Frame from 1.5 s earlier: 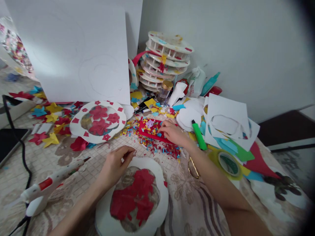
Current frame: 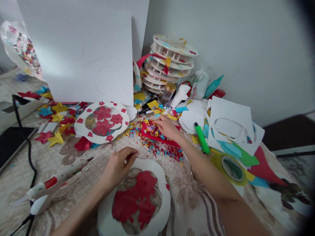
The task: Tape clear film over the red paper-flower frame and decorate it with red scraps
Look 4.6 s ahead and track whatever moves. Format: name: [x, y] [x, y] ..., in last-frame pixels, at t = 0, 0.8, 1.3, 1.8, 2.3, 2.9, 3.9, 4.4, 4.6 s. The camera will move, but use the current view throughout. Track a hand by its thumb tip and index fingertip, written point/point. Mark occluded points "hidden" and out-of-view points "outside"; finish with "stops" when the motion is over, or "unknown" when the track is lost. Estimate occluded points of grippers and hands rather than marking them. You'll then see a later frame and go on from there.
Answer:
small red paper scrap: hidden hidden hidden hidden hidden hidden [164, 127] [145, 150] [140, 155]
right hand: [159, 125]/[152, 124] [158, 121]/[153, 121] [167, 124]/[164, 124] [165, 133]/[164, 135] [164, 132]/[163, 134] [165, 131]/[163, 133] [166, 128]/[164, 129] [149, 152]/[147, 152] [144, 157]/[141, 158]

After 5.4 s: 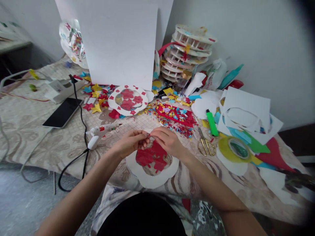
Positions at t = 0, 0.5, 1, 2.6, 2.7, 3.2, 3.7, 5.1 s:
white hot glue gun: [100, 132] [100, 132] [100, 132] [100, 132] [100, 132] [100, 132] [103, 132] [112, 150]
small red paper scrap: [150, 136] [169, 128] [175, 125] [174, 123] [174, 123] [177, 124] [175, 128] [164, 133]
left hand: [150, 135]/[147, 139] [54, 126]/[53, 124] [75, 112]/[57, 102] [15, 117]/[31, 119] [15, 117]/[27, 122] [76, 136]/[76, 120] [103, 140]/[98, 144] [109, 159]/[102, 164]
right hand: [155, 138]/[148, 137] [173, 131]/[170, 129] [176, 129]/[176, 126] [176, 127]/[176, 122] [175, 126]/[175, 122] [179, 128]/[179, 126] [176, 132]/[175, 129] [167, 136]/[164, 135]

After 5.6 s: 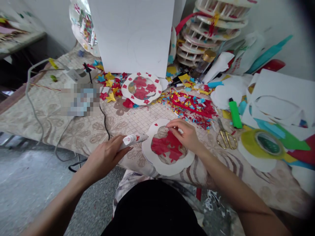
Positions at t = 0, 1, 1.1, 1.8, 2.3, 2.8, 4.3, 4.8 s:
white hot glue gun: [131, 141] [122, 142] [119, 140] [112, 138] [112, 136] [113, 134] [118, 121] [118, 122]
small red paper scrap: [167, 126] [147, 137] stops
left hand: [130, 148]/[130, 145] [121, 151]/[116, 154] [118, 150]/[111, 155] [111, 148]/[104, 152] [111, 147]/[107, 149] [114, 143]/[112, 141] [119, 129]/[114, 135] [120, 129]/[115, 134]
right hand: [172, 129]/[168, 129] [150, 137]/[148, 139] [151, 137]/[148, 139] [154, 140]/[146, 140] [154, 140]/[146, 141] [155, 139]/[146, 141] [162, 138]/[153, 136] [154, 141]/[146, 142]

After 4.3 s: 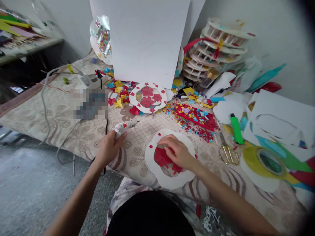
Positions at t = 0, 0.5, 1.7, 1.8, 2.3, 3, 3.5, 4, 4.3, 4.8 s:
white flower frame with red center and mostly bare rim: [170, 158] [170, 158] [170, 158] [170, 158] [170, 158] [170, 158] [171, 152] [170, 148] stops
left hand: [124, 136]/[119, 141] [126, 136]/[120, 140] [122, 138]/[118, 134] [122, 138]/[117, 130] [143, 147]/[148, 141] [136, 157]/[137, 154] [149, 152]/[146, 140] [150, 153]/[151, 153] [164, 152]/[167, 150] [167, 151]/[169, 151]
right hand: [166, 148]/[158, 146] [159, 150]/[150, 151] [206, 147]/[203, 146] [205, 146]/[201, 145] [193, 139]/[190, 139] [207, 142]/[204, 139] [200, 150]/[198, 143] [206, 148]/[201, 152] [195, 151]/[177, 148] [190, 155]/[172, 151]

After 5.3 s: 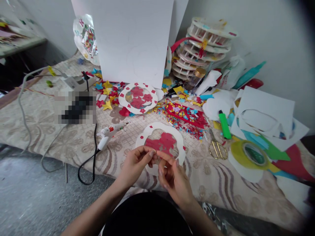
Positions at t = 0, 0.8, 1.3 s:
left hand: [155, 152]/[156, 156] [132, 158]/[131, 165] [120, 169]/[119, 167]
right hand: [175, 160]/[160, 152] [153, 178]/[144, 174] [133, 187]/[127, 181]

